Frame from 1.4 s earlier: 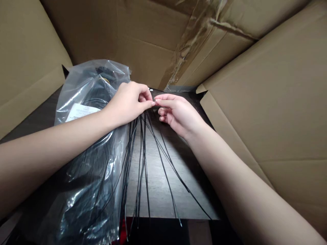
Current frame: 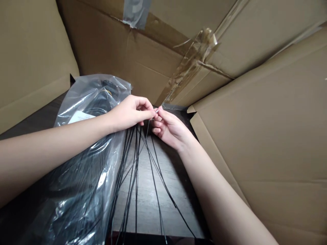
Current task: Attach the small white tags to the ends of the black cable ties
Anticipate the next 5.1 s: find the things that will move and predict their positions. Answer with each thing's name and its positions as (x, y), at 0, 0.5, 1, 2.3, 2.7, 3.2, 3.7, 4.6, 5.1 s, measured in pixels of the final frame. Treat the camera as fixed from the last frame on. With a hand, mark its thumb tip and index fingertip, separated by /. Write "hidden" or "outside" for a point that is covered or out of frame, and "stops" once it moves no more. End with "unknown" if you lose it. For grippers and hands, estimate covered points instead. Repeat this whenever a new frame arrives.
black cable tie: (134, 162) (130, 158) (128, 164) (126, 156) (126, 157) stops
right hand: (154, 104)/(156, 113) (153, 111)/(155, 110) (154, 111)/(155, 110) (155, 111)/(158, 112) (157, 112)/(158, 112) (156, 112)/(158, 112) (154, 113)/(156, 112) stops

